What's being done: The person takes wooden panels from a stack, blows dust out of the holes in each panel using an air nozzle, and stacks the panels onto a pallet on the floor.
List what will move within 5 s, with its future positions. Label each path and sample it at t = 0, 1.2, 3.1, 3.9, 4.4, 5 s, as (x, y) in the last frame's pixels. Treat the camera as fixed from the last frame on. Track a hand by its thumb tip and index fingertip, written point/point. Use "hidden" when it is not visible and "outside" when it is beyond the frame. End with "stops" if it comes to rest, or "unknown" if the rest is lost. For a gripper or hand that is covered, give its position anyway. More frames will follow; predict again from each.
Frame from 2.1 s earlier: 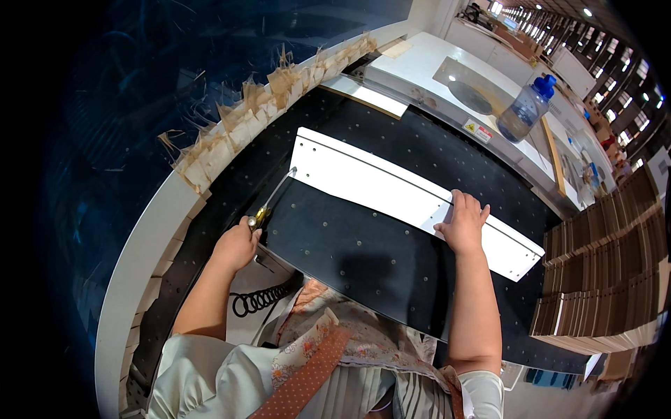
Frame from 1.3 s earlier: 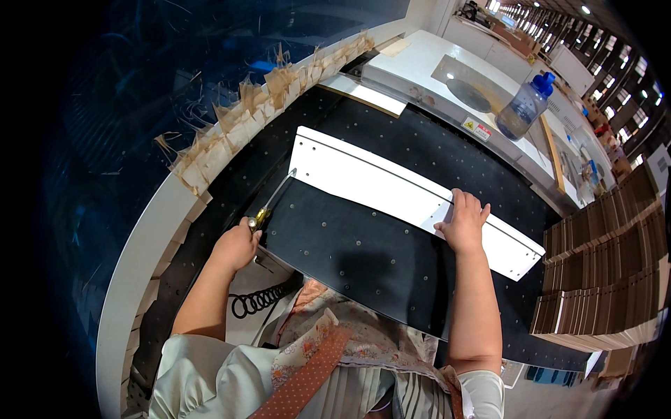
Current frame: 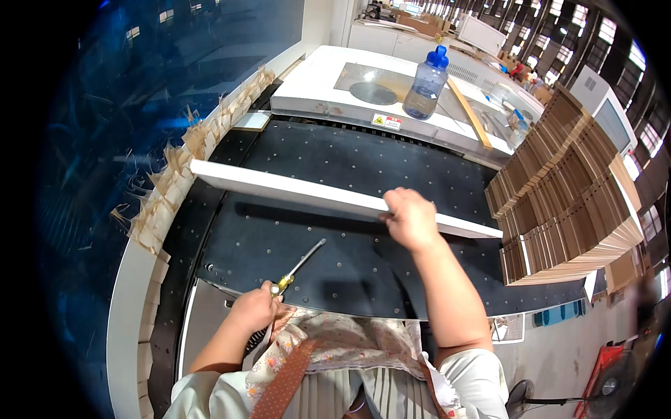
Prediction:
white wooden panel with drilled holes: (351, 202) (487, 219) (490, 232) (493, 238) (495, 242) (497, 244)
brass air nozzle with coiled hose: (284, 283) (311, 280) hidden (309, 279) (310, 268) (304, 264)
left hand: (280, 299)/(268, 290) (303, 294)/(293, 288) unknown
right hand: (389, 215)/(392, 206) (498, 223)/(508, 214) (506, 238)/(509, 231) (508, 247)/(513, 238) (509, 251)/(515, 241) (509, 254)/(517, 243)

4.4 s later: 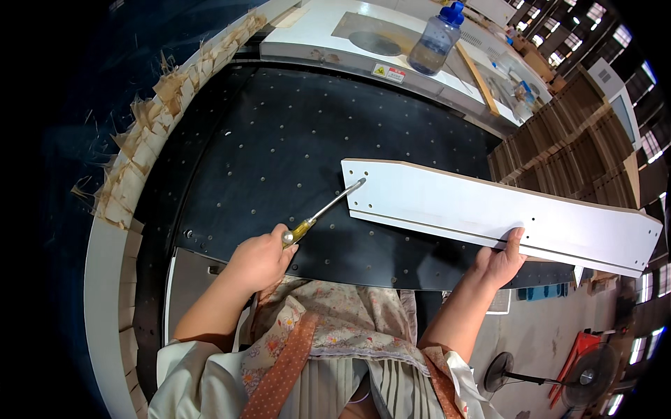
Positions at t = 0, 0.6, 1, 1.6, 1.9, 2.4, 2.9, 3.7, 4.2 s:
white wooden panel with drilled holes: (505, 216) (507, 218) (506, 216) (504, 216) (508, 219) (521, 237) (535, 247) (535, 255) (556, 212)
brass air nozzle with coiled hose: (300, 230) (293, 225) (298, 233) (309, 246) (300, 243) (309, 237) (275, 225) (164, 222) (172, 246)
left hand: (292, 248)/(280, 241) (285, 243)/(273, 236) (289, 249)/(277, 242) (300, 263)/(289, 256) (293, 259)/(284, 248) (299, 252)/(289, 244) (274, 244)/(272, 237) (176, 229)/(169, 218) (207, 275)/(201, 269)
right hand: (521, 228)/(525, 217) (520, 231)/(527, 220) (521, 228)/(526, 218) (520, 228)/(524, 218) (525, 232)/(529, 224) (538, 250)/(540, 242) (556, 273)/(555, 262) (562, 274)/(560, 260) (578, 215)/(591, 204)

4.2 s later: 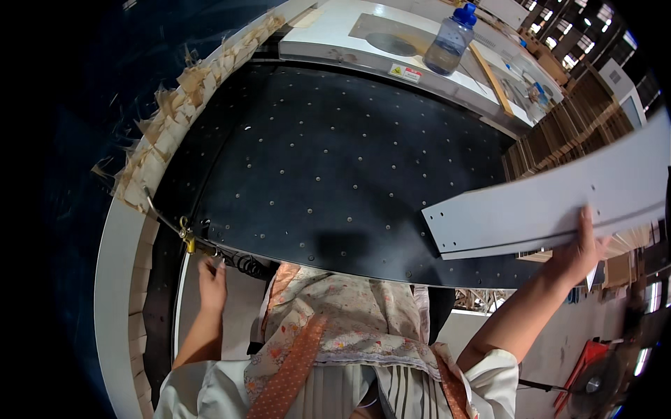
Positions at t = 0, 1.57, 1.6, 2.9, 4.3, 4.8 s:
white wooden panel with drilled holes: (566, 205) (585, 251) (586, 286) outside hidden hidden
left hand: (221, 266)/(215, 260) (408, 303)/(410, 302) (411, 306)/(413, 305) (363, 198)/(367, 196) (408, 293)/(418, 283) (410, 294)/(418, 285)
right hand: (588, 208)/(600, 198) (537, 301)/(535, 295) (538, 323)/(538, 317) (364, 412)/(354, 411) (601, 232)/(616, 234) (633, 206)/(641, 213)

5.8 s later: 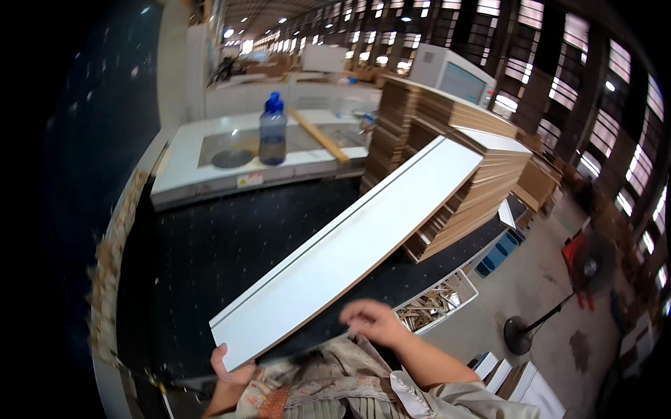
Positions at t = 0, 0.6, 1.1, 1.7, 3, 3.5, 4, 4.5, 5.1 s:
white grooved wooden panel without holes: (356, 243) (268, 310) (252, 267) (246, 267) (257, 274) (259, 260) (248, 248) (253, 256) (256, 259)
left hand: (221, 345)/(235, 326) (174, 345)/(189, 326) (227, 312)/(229, 302) (320, 372)/(327, 351) (344, 356)/(355, 357) (333, 346)/(342, 348) (243, 261)/(253, 258) (242, 254)/(255, 243) (245, 259)/(257, 249)
right hand: (353, 330)/(345, 316) (333, 299)/(326, 292) (323, 266)/(319, 263) (324, 264)/(322, 264) (299, 266)/(293, 269) (284, 266)/(278, 262) (285, 255)/(277, 244) (287, 256)/(277, 251) (289, 253)/(272, 250)

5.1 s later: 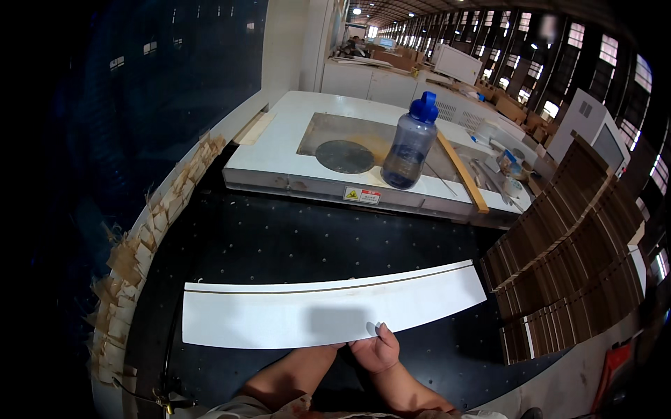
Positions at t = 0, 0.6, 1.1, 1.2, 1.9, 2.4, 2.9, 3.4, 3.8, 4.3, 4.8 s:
white grooved wooden panel without holes: (338, 312) (336, 311) (335, 311) (336, 312) (336, 311) (323, 312) (324, 311) stops

